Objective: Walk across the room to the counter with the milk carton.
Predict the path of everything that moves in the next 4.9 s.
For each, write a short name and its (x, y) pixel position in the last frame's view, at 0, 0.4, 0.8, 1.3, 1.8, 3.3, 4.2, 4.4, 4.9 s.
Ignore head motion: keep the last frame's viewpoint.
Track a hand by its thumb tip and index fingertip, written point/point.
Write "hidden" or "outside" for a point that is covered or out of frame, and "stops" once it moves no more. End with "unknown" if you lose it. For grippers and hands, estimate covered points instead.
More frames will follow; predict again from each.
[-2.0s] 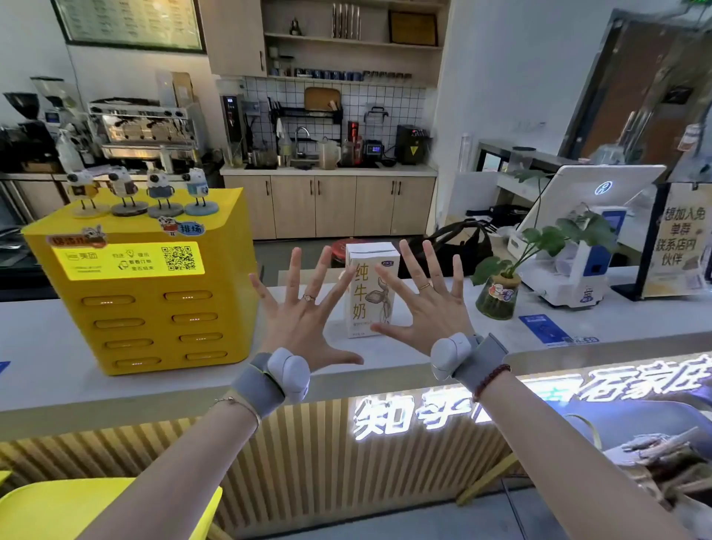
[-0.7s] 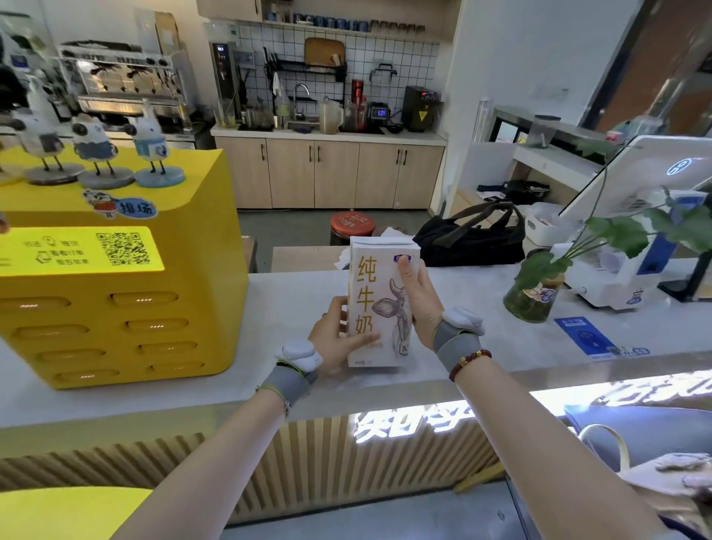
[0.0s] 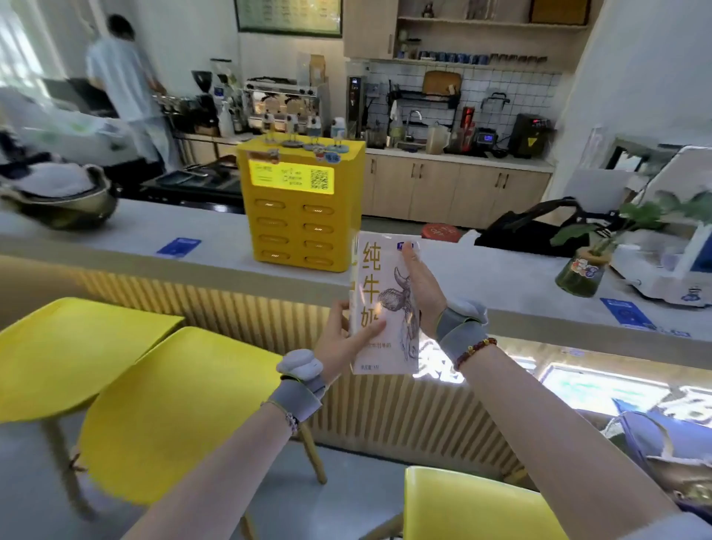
white milk carton with cow drawing: (385, 304) (222, 418) outside outside hidden outside outside outside outside
left hand: (380, 324)/(362, 312) (196, 448)/(194, 440) outside unknown
right hand: (402, 246)/(376, 270) (237, 319)/(214, 354) outside outside unknown

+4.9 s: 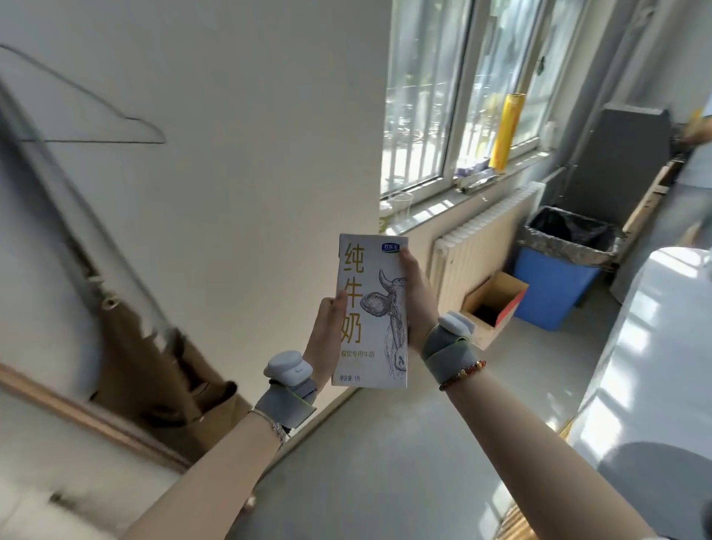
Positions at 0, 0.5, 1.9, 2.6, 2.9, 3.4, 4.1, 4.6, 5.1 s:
white milk carton with cow drawing: (370, 312) (461, 214) (683, 176) outside outside outside outside hidden hidden
left hand: (349, 287)/(357, 307) (450, 193)/(457, 212) (675, 163)/(676, 175) outside outside outside outside unknown
right hand: (401, 250)/(376, 263) (491, 179)/(474, 191) outside/(711, 167) outside outside outside outside unknown

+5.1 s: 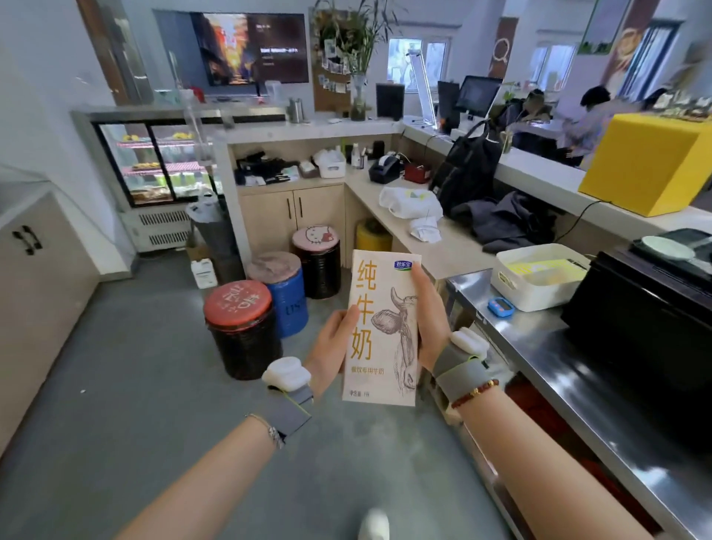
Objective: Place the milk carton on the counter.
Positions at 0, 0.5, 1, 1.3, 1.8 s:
white milk carton with cow drawing: (383, 327) (380, 229) (394, 199) (400, 193) (432, 200)
left hand: (356, 310)/(363, 321) (365, 214)/(369, 227) (384, 183)/(388, 195) (395, 176)/(401, 187) (428, 197)/(435, 188)
right hand: (410, 268)/(391, 284) (397, 187)/(380, 205) (417, 173)/(409, 186) (422, 170)/(419, 184) (438, 193)/(448, 194)

